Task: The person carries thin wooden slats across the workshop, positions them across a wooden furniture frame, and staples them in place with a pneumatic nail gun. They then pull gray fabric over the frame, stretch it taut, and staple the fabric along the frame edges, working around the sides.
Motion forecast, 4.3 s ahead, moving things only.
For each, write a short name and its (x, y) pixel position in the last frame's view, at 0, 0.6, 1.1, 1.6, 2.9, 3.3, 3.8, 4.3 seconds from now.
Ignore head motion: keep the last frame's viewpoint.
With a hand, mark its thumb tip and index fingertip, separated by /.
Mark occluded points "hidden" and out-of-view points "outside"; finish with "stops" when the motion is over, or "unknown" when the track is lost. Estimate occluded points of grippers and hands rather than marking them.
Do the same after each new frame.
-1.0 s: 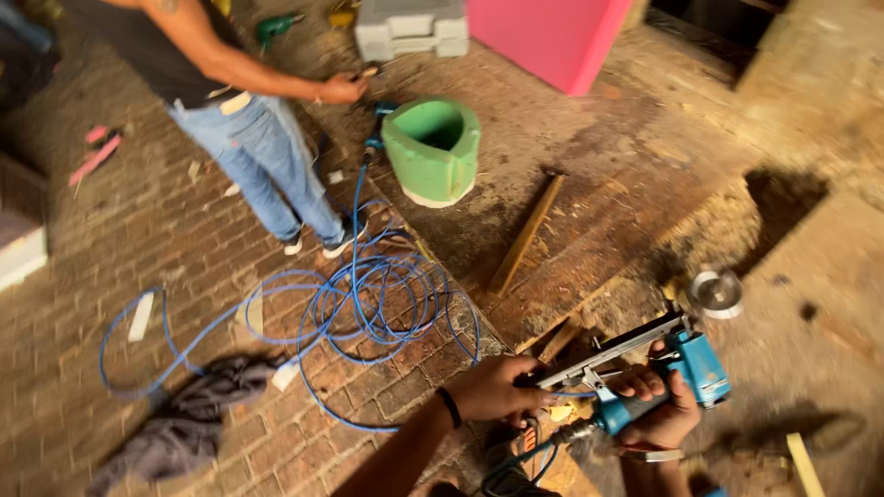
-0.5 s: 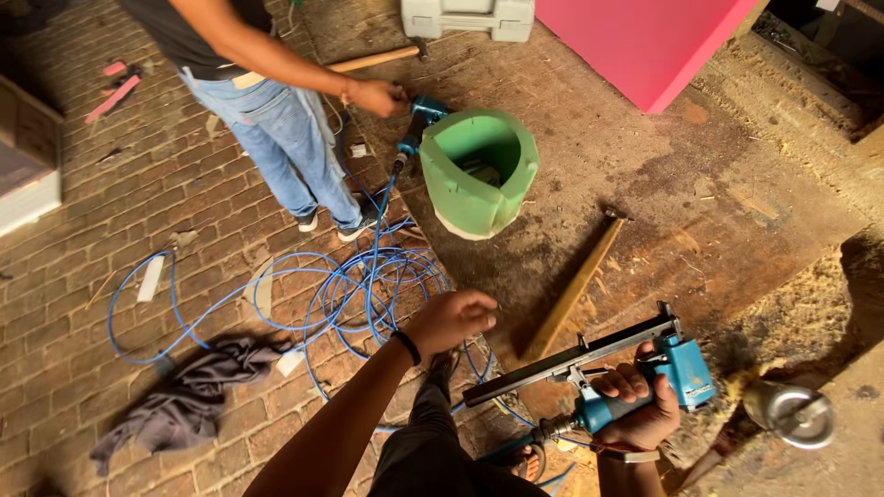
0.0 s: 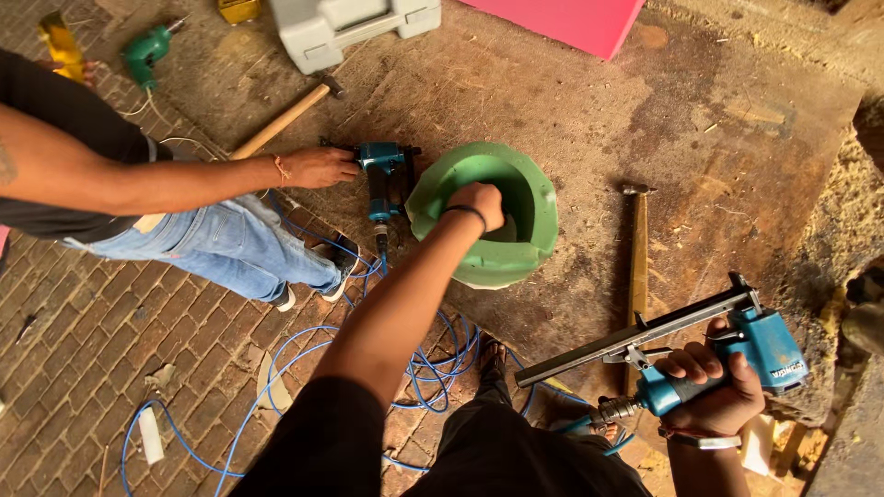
blue pneumatic staple gun: (718, 356) (689, 343) (684, 343) (744, 381) outside outside outside outside
strip of metal staples: hidden hidden (505, 209) (600, 316) (600, 276) (600, 276) (600, 276) hidden
left hand: (503, 212)/(499, 209) (492, 210)/(493, 211) (505, 213)/(499, 214) (613, 316)/(593, 305) outside outside outside outside
right hand: (740, 361)/(721, 340) (714, 351)/(698, 330) (709, 343)/(692, 324) (770, 384)/(752, 360) outside outside outside outside

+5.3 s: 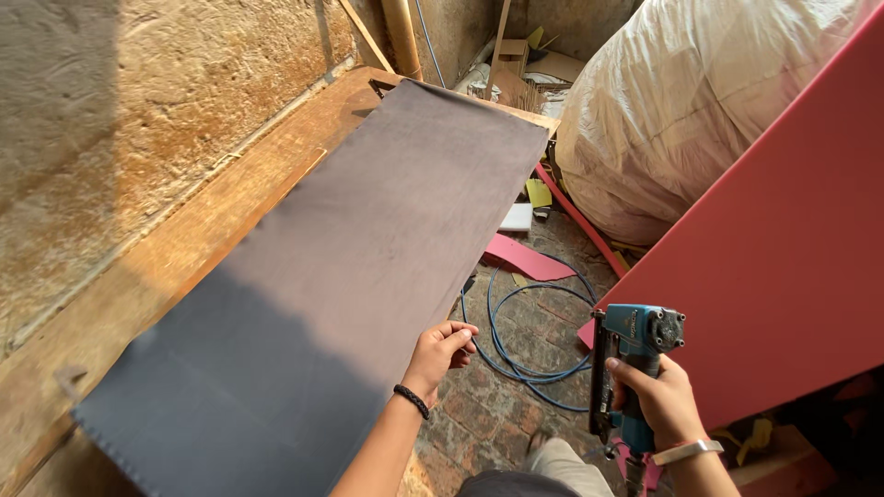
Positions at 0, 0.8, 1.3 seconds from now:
blue pneumatic staple gun: (633, 362) (553, 159) (555, 160)
left hand: (466, 332)/(476, 336) (484, 176)/(479, 170) (515, 163)/(503, 161)
right hand: (611, 362)/(620, 373) (545, 156)/(548, 161) (542, 159)/(545, 162)

